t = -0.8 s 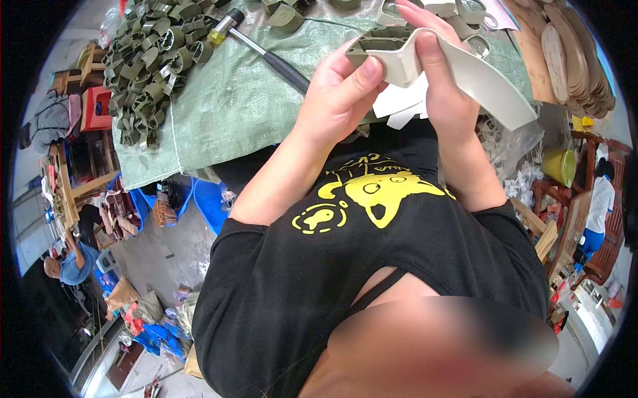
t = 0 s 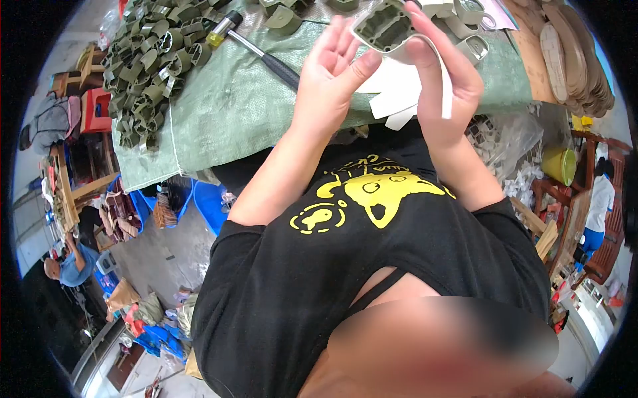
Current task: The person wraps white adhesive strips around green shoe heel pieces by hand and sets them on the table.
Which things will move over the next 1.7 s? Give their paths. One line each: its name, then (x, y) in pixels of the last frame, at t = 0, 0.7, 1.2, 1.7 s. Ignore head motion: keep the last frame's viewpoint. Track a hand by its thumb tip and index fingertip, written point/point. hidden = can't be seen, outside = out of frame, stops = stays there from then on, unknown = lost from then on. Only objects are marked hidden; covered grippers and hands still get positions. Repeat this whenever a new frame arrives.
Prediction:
green plastic shoe heel piece: (385, 27) (368, 41) (365, 48) (352, 52)
white adhesive strip: (431, 48) (404, 48) (396, 53) (379, 53)
left hand: (385, 61)/(368, 21) (393, 73)/(379, 36) (393, 76)/(371, 31) (386, 82)/(369, 27)
right hand: (413, 45)/(404, 17) (395, 49)/(380, 25) (401, 36)/(397, 4) (389, 66)/(388, 40)

